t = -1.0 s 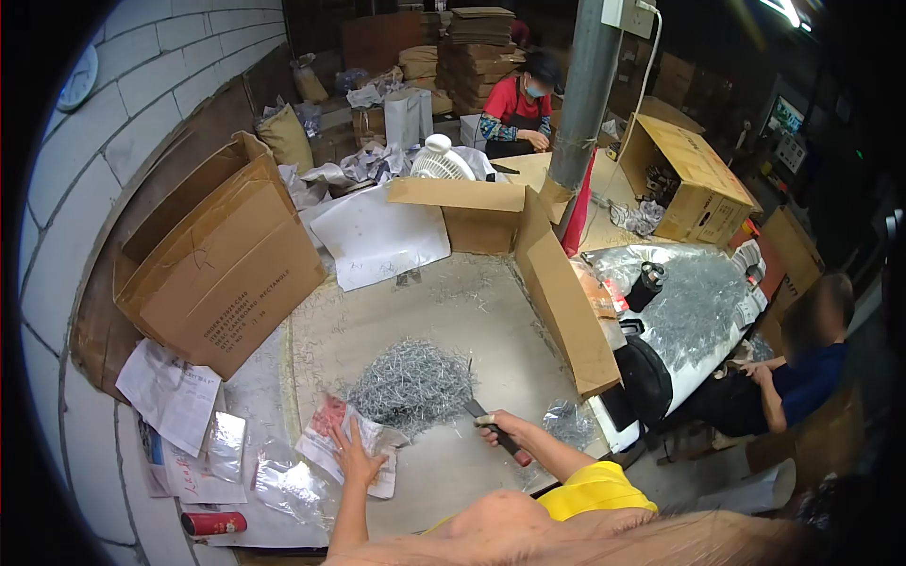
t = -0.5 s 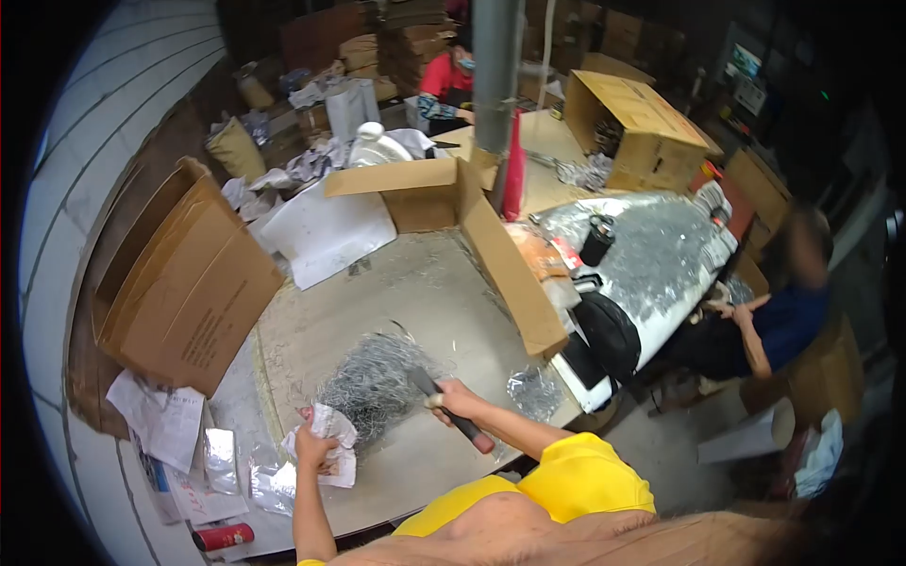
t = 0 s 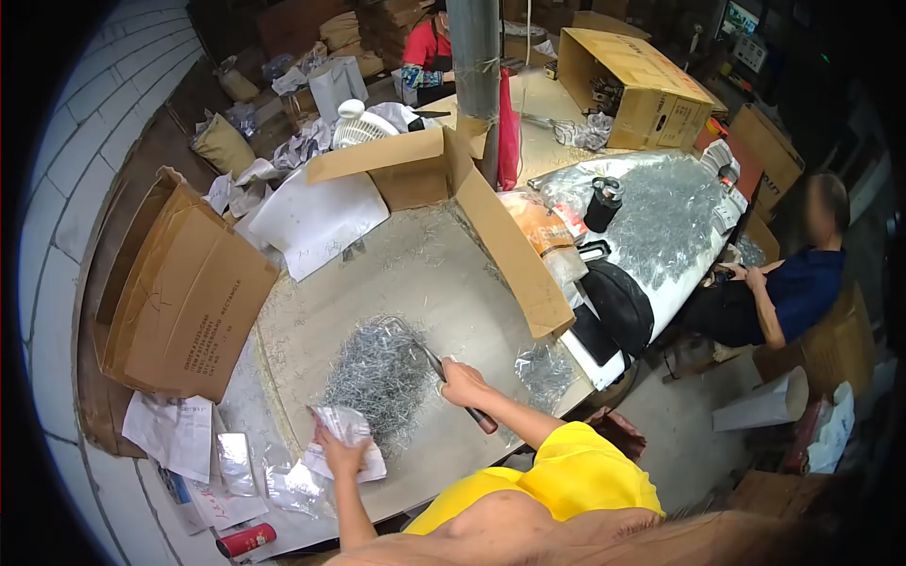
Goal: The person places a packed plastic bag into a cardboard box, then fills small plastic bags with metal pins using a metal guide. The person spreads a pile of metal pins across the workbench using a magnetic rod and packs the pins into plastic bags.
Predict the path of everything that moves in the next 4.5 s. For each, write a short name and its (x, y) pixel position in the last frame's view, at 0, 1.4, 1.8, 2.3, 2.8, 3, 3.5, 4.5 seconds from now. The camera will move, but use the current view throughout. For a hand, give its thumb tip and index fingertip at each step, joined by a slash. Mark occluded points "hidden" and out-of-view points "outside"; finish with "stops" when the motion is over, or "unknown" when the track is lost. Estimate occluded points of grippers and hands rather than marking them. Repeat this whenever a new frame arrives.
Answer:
paper-wrapped magnet block: (344, 440) (219, 337) (197, 340) (210, 358) (235, 352) (217, 341) (173, 374) (264, 415)
dark rod tool with red-tipped handle: (456, 386) (401, 413) (394, 408) (397, 406) (404, 390) (399, 392) (379, 348) (303, 331)
clump of metal pins: (378, 378) (283, 322) (272, 337) (292, 345) (303, 327) (294, 328) (253, 317) (264, 362)
left hand: (361, 442)/(319, 424) (237, 347)/(213, 328) (225, 351)/(194, 339) (233, 370)/(202, 352) (249, 363)/(222, 347) (241, 354)/(216, 341) (204, 374)/(180, 371) (274, 416)/(258, 417)
right hand: (439, 384)/(447, 379) (375, 402)/(384, 404) (362, 396)/(369, 396) (370, 386)/(380, 389) (381, 374)/(386, 377) (370, 371)/(377, 376) (338, 341)/(346, 336) (295, 325)/(293, 325)

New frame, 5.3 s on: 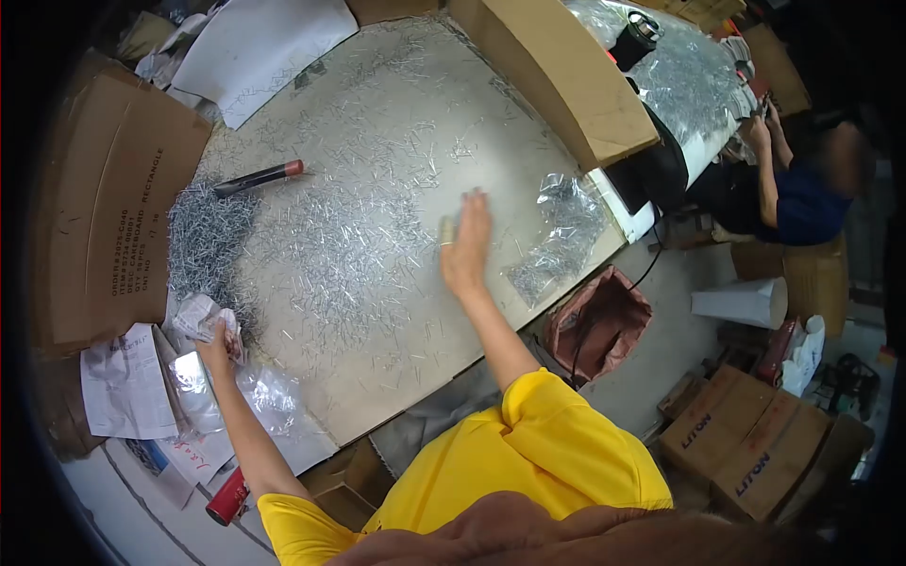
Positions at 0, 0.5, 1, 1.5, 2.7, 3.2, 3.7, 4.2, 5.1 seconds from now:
small clear plastic bag: hidden hidden hidden hidden hidden hidden (353, 437) (425, 440) (462, 412)
left hand: (217, 320)/(198, 318) (313, 386)/(286, 372) (357, 364)/(335, 346) (360, 367)/(336, 347) (491, 515)/(497, 522) (324, 423)/(305, 418) (372, 434)/(356, 436) (419, 441)/(424, 440) (460, 418)/(450, 409)
right hand: (436, 224)/(456, 195) (472, 242)/(497, 215) (486, 125)/(506, 108) (411, 209)/(429, 174) (487, 429)/(482, 420) (373, 365)/(360, 337) (386, 340)/(370, 319) (436, 441)/(424, 429) (422, 416)/(415, 411)

